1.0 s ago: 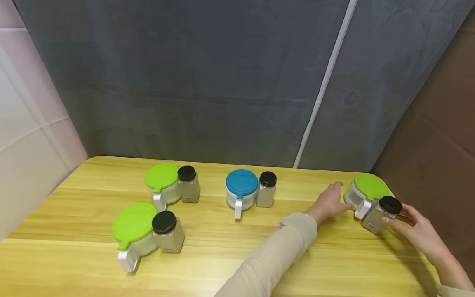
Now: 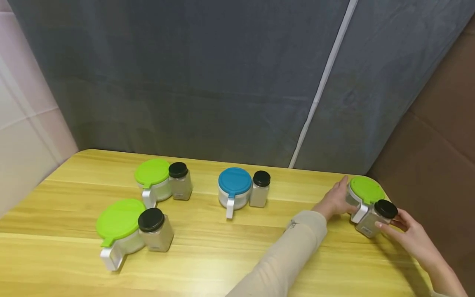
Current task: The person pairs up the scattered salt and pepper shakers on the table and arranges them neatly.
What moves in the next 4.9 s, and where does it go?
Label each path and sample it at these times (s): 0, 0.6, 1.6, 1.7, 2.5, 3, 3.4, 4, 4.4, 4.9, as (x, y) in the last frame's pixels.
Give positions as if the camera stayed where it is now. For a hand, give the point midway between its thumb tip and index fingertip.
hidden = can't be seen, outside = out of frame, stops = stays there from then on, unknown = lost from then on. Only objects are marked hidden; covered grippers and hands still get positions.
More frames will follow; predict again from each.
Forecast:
green-lidded seasoning pot with handle: (363, 196) (364, 201) (359, 205) (358, 205) (358, 209) (359, 217) (358, 219) (342, 224) (331, 228) (315, 229)
glass shaker with black cap: (377, 219) (382, 224) (382, 225) (383, 226) (393, 230) (397, 234) (400, 236) (397, 238) (394, 238) (387, 237)
left hand: (341, 191) (347, 195) (343, 198) (342, 198) (342, 201) (343, 208) (340, 211) (325, 214) (313, 217) (298, 217)
right hand: (369, 215) (368, 217) (369, 218) (369, 218) (380, 222) (385, 226) (388, 230) (384, 231) (381, 230) (373, 229)

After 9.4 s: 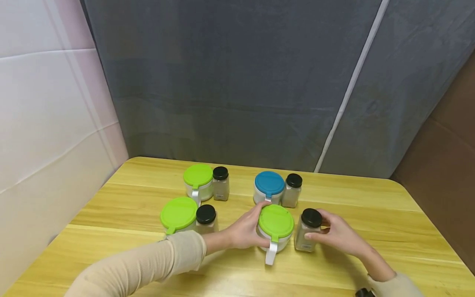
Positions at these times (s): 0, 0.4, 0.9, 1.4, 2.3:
glass shaker with black cap: (308, 230) (303, 230) (299, 230) (296, 231) hidden
right hand: (295, 224) (290, 224) (286, 225) (282, 226) unknown

